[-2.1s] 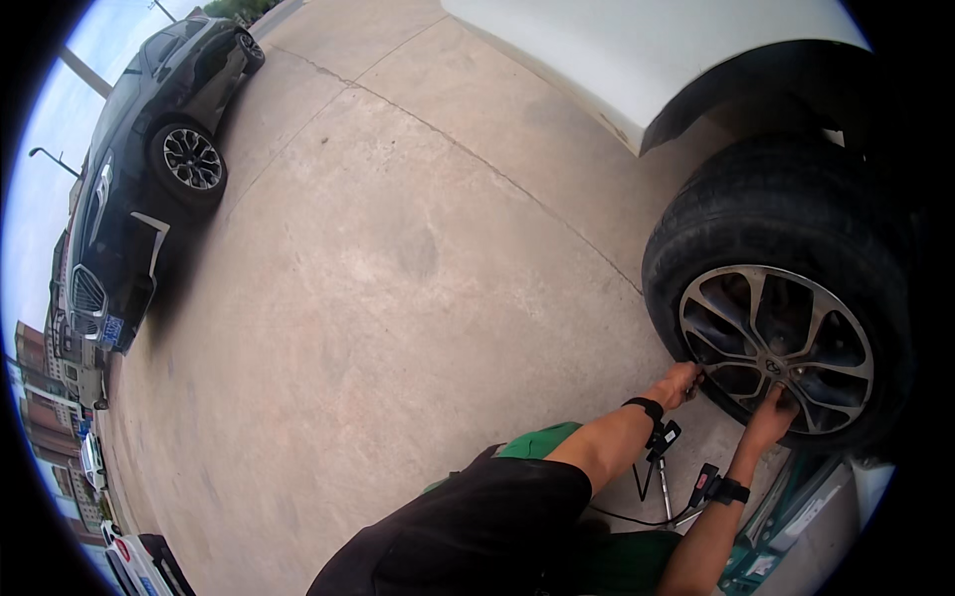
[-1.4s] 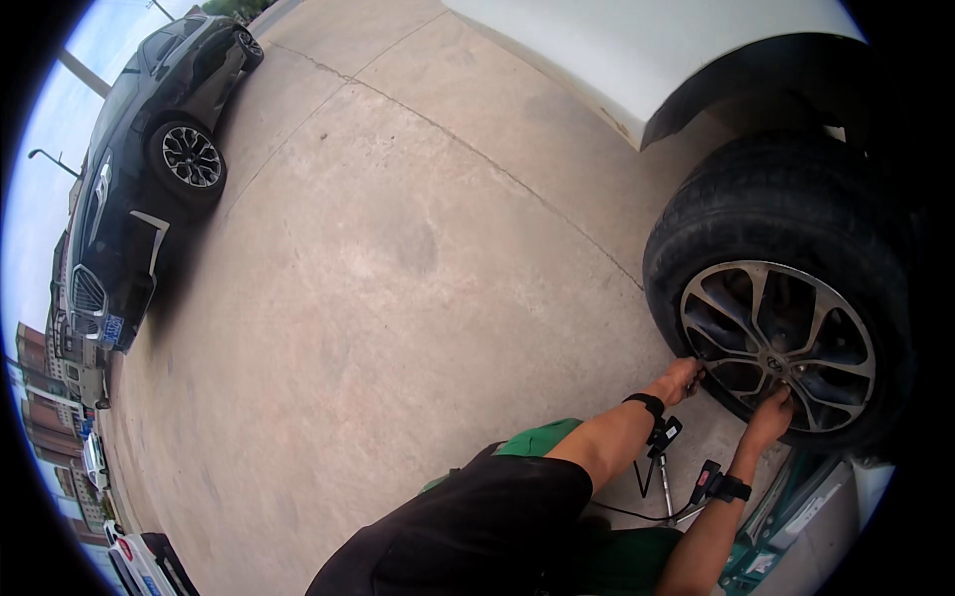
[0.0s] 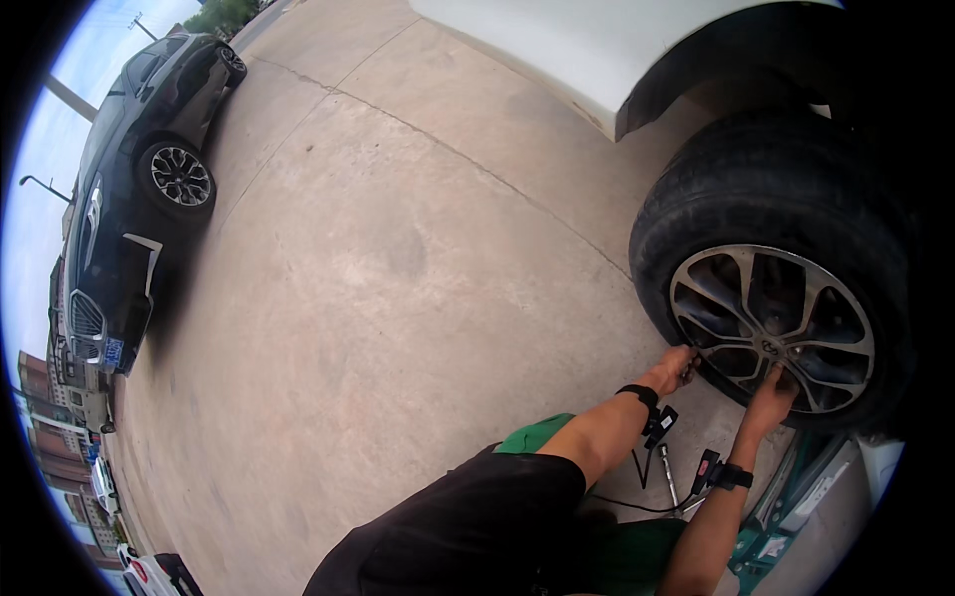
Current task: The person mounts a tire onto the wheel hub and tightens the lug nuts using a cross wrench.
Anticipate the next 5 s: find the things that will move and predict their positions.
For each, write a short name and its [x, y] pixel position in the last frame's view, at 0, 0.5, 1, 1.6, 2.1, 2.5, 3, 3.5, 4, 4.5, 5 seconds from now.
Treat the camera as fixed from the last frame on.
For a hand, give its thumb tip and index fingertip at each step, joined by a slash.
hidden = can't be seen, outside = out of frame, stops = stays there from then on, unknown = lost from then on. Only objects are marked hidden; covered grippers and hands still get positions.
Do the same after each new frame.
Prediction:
chrome lug nut: [780, 364] [783, 367] [783, 365] [795, 352] [792, 348] [794, 349] [789, 357] [784, 363] [791, 358] [779, 349] [774, 359]
left hand: [696, 349]/[695, 354] [696, 349]/[696, 354] [697, 349]/[698, 352] [701, 339]/[705, 345] [681, 326]/[689, 329] [680, 331]/[686, 334] [677, 335]/[682, 341] [682, 340]/[682, 339] [695, 345]/[694, 348] [699, 349]/[708, 347] [718, 349]/[718, 359]
right hand: [783, 364]/[785, 370] [782, 364]/[786, 370] [783, 363]/[785, 369] [790, 353]/[791, 359] [791, 348]/[794, 356] [791, 350]/[795, 356] [789, 356]/[796, 363] [786, 359]/[791, 365] [797, 351]/[794, 358] [785, 346]/[766, 356] [715, 365]/[728, 351]

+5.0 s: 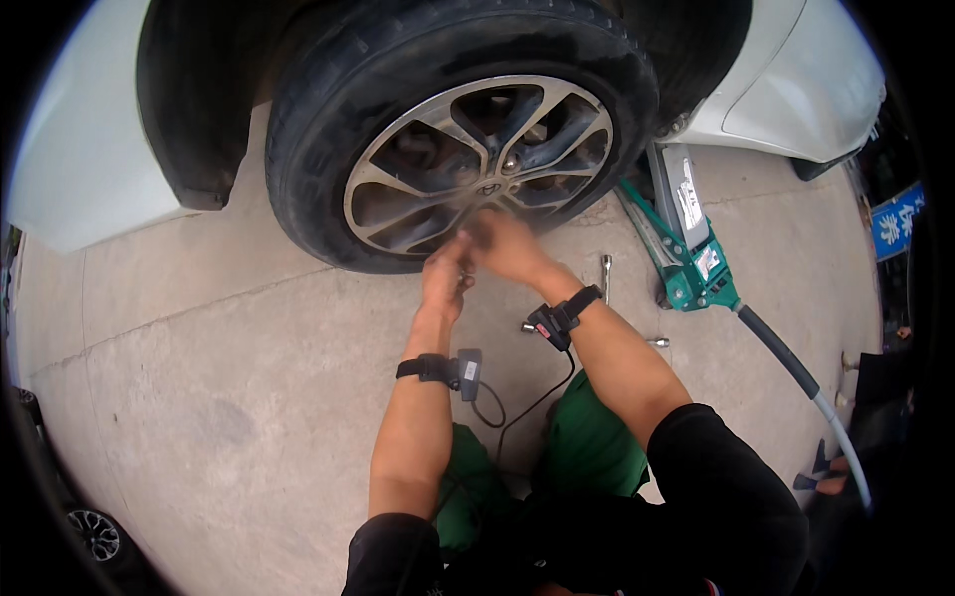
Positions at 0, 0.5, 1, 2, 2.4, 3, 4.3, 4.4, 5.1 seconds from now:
chrome lug nut: [466, 268] [460, 214] [460, 205] [455, 203] [454, 203] [459, 203] [476, 200] stops
left hand: [464, 233]/[475, 238] [435, 232]/[460, 238] [405, 251]/[409, 253] [406, 257]/[407, 259] [405, 262]/[407, 263] [407, 265]/[407, 266] [423, 262]/[424, 253] stops
right hand: [475, 246]/[475, 224] [461, 214]/[465, 222] [462, 203]/[460, 215] [461, 204]/[447, 210] [458, 202]/[441, 210] [467, 203]/[455, 206] [474, 190]/[463, 194] stops

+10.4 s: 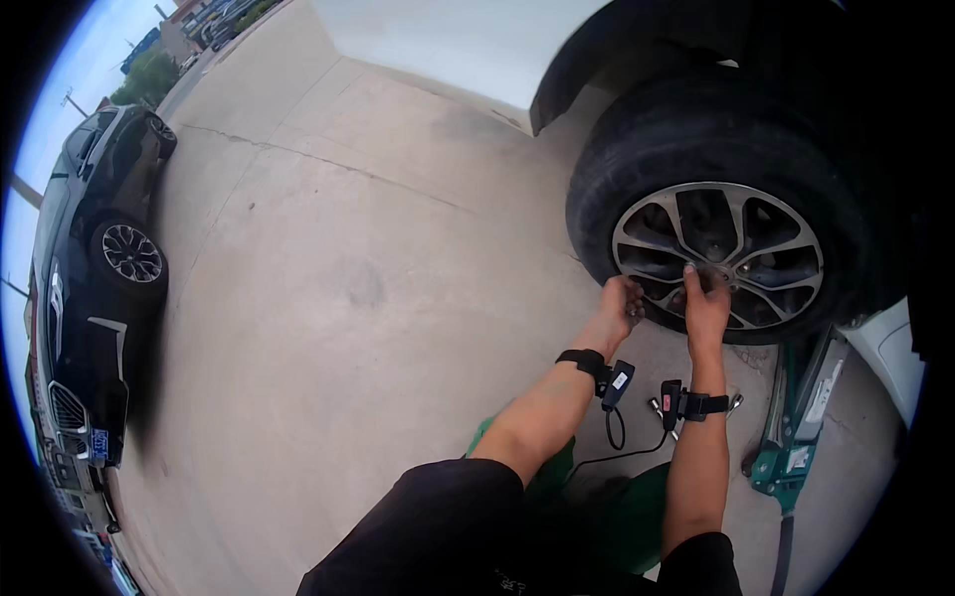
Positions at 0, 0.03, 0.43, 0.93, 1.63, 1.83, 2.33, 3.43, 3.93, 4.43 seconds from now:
chrome lug nut: [691, 267] [692, 264] [710, 258] [702, 252] stops
chrome lug nut: hidden hidden [597, 314] [592, 308] [593, 309] [593, 307] [594, 307] [631, 299] [659, 297] [690, 285]
left hand: [630, 283]/[633, 286] [622, 285]/[626, 287] [597, 289]/[605, 294] [592, 287]/[599, 291] [595, 287]/[603, 291] [593, 284]/[602, 290] [595, 285]/[601, 289] [628, 301]/[636, 289] [649, 309]/[653, 289] [611, 299]/[614, 301]
right hand: [688, 267]/[688, 274] [692, 265]/[693, 270] [707, 260]/[710, 265] [700, 255]/[701, 261] [708, 253]/[689, 263] [709, 254]/[686, 259] [706, 252]/[688, 259] [657, 288]/[658, 298] [664, 297]/[664, 298] [694, 290]/[694, 289]

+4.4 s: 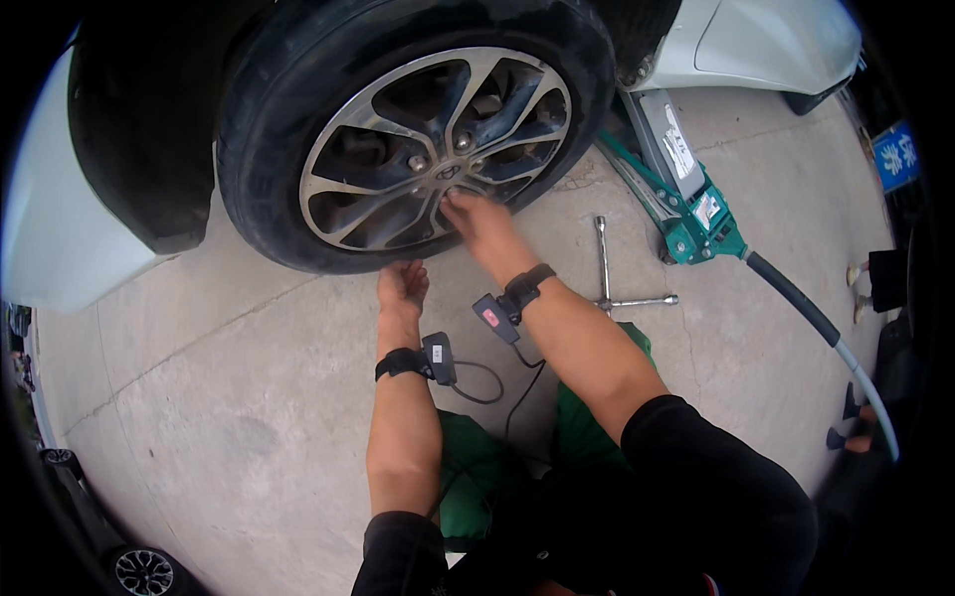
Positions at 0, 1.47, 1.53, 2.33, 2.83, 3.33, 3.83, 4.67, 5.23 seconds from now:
left hand: [404, 262]/[410, 260] [434, 257]/[426, 252] [435, 258]/[424, 253] [428, 256]/[418, 251] [428, 257]/[417, 243] [429, 256]/[417, 242] [428, 257]/[419, 242] [428, 257]/[421, 245] [428, 256]/[420, 258]

